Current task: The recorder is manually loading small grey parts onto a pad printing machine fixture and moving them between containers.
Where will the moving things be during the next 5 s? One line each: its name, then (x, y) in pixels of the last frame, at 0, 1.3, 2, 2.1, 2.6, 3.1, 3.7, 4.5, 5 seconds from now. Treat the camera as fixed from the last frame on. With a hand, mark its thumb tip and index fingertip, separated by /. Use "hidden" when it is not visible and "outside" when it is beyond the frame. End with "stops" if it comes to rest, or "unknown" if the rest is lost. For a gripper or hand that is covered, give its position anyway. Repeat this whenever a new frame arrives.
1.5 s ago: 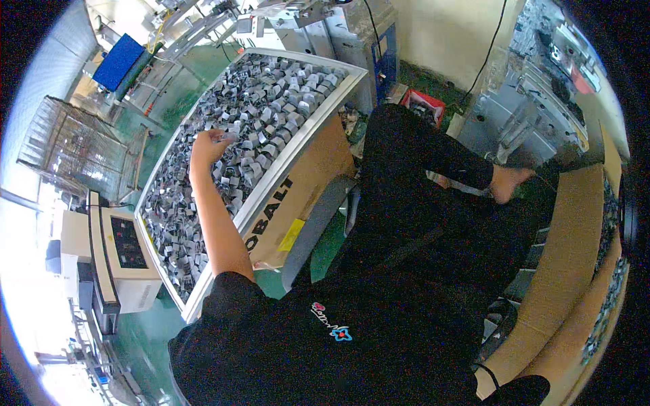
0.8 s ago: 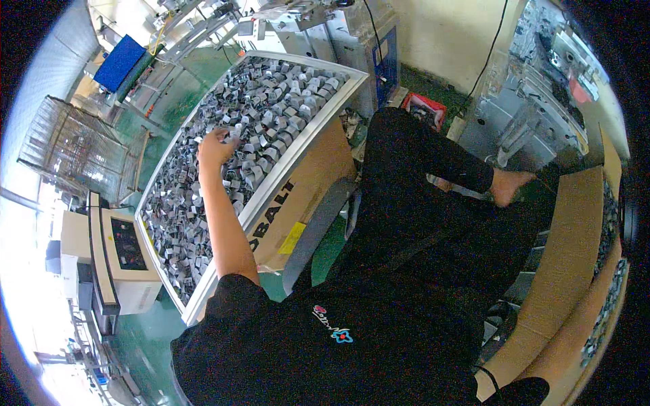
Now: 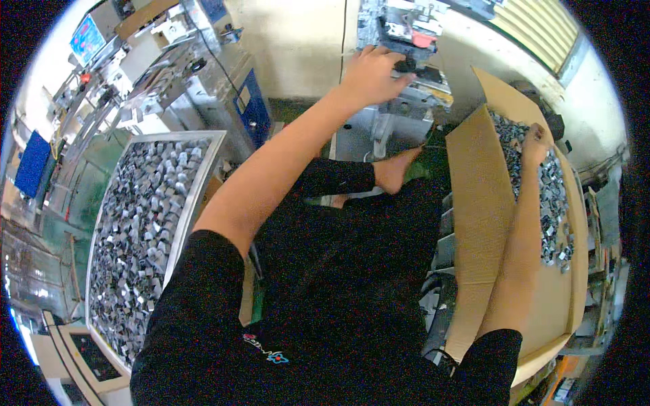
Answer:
small grey plastic part: (405, 66) (401, 44) (399, 43) (401, 42) (332, 107) (151, 162) (126, 202) (149, 212) (147, 210)
small grey plastic part: (537, 132) (407, 61) (392, 63) stops
left hand: (413, 77)/(401, 57) (406, 40)/(395, 47) (407, 38)/(391, 45) (408, 39)/(390, 44) (343, 103)/(332, 94) (150, 165)/(148, 157) (130, 201)/(123, 199) (155, 211)/(146, 208) (148, 207)/(143, 208)
right hand: (532, 121)/(537, 123) (418, 64)/(419, 60) (405, 90)/(422, 67) (404, 102)/(424, 77) (437, 80)/(436, 86) (504, 115)/(505, 110) (501, 128)/(503, 120) (503, 121)/(508, 121) (515, 120)/(516, 116)

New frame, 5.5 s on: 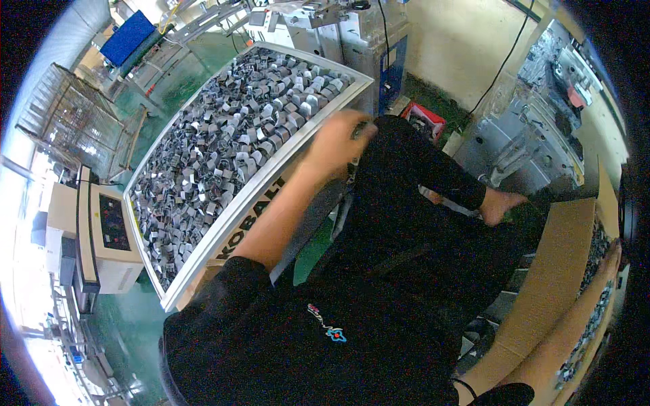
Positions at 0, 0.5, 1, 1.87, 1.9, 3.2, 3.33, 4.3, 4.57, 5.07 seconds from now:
small grey plastic part: (567, 113) (567, 113) (567, 113) (567, 113) (567, 113) (564, 95) (565, 93) (570, 94) hidden hidden
small grey plastic part: hidden hidden hidden (616, 218) (616, 220) (587, 125) (584, 124) (580, 129) stops
left hand: (373, 130)/(368, 119) (393, 183)/(385, 149) unknown
right hand: (612, 242)/(618, 231) (616, 229)/(616, 222) unknown

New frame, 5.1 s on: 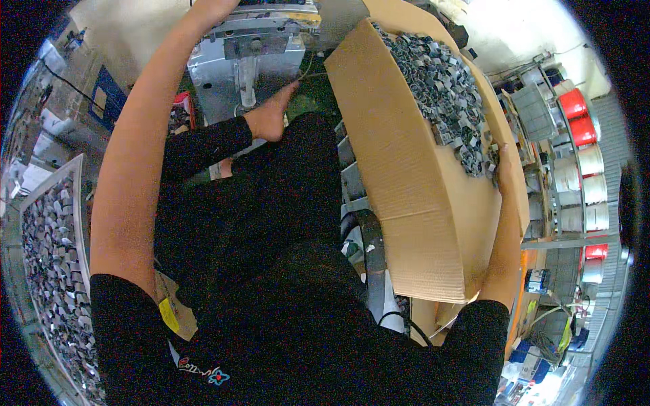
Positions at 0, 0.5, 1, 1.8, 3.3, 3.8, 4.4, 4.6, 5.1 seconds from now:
small grey plastic part: hidden hidden outside (45, 279) hidden hidden hidden hidden hidden
small grey plastic part: outside outside outside hidden outside outside (150, 79) (43, 200) (46, 288)
small grey plastic part: hidden hidden hidden (381, 8) outside outside hidden hidden hidden
left hand: outside outside outside (48, 267)/(41, 267) outside outside (180, 54)/(174, 51) (70, 157)/(68, 152) (52, 270)/(47, 270)
right hand: (500, 141)/(501, 139) (480, 129)/(481, 127) (466, 93)/(472, 97) (385, 16)/(383, 10) outside outside (288, 23)/outside (284, 29)/outside (312, 35)/(299, 9)

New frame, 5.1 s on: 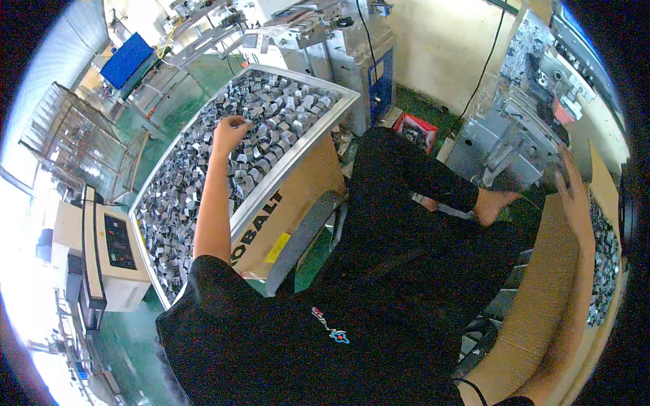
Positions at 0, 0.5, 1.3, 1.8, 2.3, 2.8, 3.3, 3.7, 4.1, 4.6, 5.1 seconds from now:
small grey plastic part: (242, 124) (265, 111) hidden hidden hidden hidden hidden hidden hidden hidden hidden
small grey plastic part: hidden hidden (544, 107) (547, 113) (541, 107) (551, 114) (544, 93) (541, 88) (542, 89) (543, 86) (534, 86)
small grey plastic part: hidden hidden hidden (611, 227) (607, 219) (596, 167) (562, 116) (556, 113) (551, 115) stops
left hand: (249, 123)/(242, 118) (265, 113)/(258, 104) (547, 98)/(549, 98) (555, 117)/(548, 108) (553, 122)/(545, 102) (555, 124)/(549, 107) (555, 99)/(541, 87) (552, 93)/(536, 83) (551, 92)/(535, 82) (552, 91)/(536, 82) (544, 88)/(533, 85)
right hand: (560, 174)/(563, 148) (606, 202)/(611, 188) (597, 226)/(601, 230) (616, 225)/(614, 224) (606, 211)/(607, 213) (589, 165)/(597, 153) (555, 117)/(559, 117) (552, 116)/(553, 115) (553, 130)/(560, 123) (606, 198)/(607, 197) (604, 244)/(606, 246)

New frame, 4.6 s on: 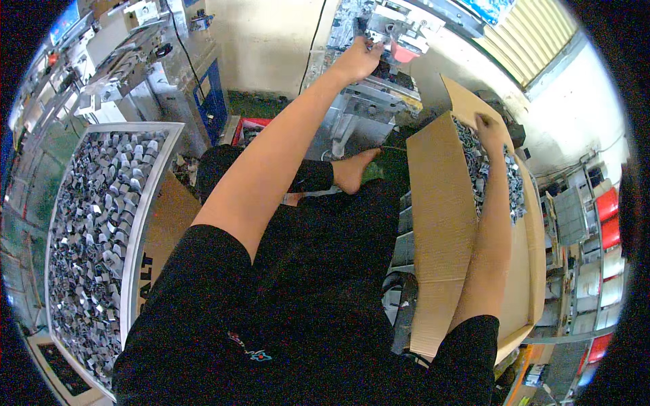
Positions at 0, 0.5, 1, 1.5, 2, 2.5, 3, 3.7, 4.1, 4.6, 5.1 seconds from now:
small grey plastic part: (374, 44) (362, 47) (366, 48) (267, 155) (81, 194) (99, 208) (92, 221) hidden hidden hidden hidden
small grey plastic part: (382, 69) (382, 69) (382, 69) (382, 69) (382, 69) (382, 69) (382, 69) (382, 69) (376, 61) (370, 51) (249, 82)
small grey plastic part: hidden hidden hidden hidden hidden hidden hidden (508, 157) (504, 144) (406, 72) (386, 64)
left hand: (384, 45)/(366, 43) (373, 45)/(362, 46) (377, 58)/(367, 41) (259, 173)/(270, 127) (87, 202)/(75, 193) (103, 213)/(94, 203) (104, 212)/(99, 197) (319, 95)/(321, 82) (388, 74)/(376, 55) (371, 58)/(363, 49) (255, 81)/(243, 80)
right hand: (476, 116)/(477, 115) (490, 154)/(494, 154) (496, 155)/(497, 146) (505, 158)/(510, 157) (496, 139)/(502, 138) (498, 153)/(507, 154) (505, 151)/(515, 150) (501, 147)/(508, 149) (504, 140)/(508, 137) (411, 79)/(413, 73) (390, 68)/(391, 62)

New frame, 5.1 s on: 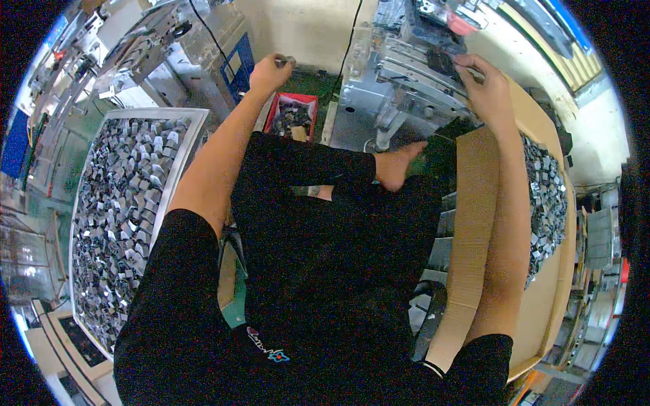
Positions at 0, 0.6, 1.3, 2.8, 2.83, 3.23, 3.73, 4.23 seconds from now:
small grey plastic part: (287, 61) (278, 122) hidden hidden hidden hidden hidden hidden
left hand: (295, 60)/(282, 57) (284, 125)/(274, 126) (290, 123)/(280, 128) (427, 43)/(432, 42) (429, 43)/(433, 43) (435, 44)/(438, 44) (425, 44)/(431, 42) (461, 66)/(453, 59)
right hand: (457, 66)/(457, 58) (457, 84)/(463, 67) (542, 146)/(543, 149) (527, 145)/(528, 142) (527, 146)/(528, 141) (529, 148)/(526, 146) (524, 145)/(523, 141) (525, 138)/(526, 135)

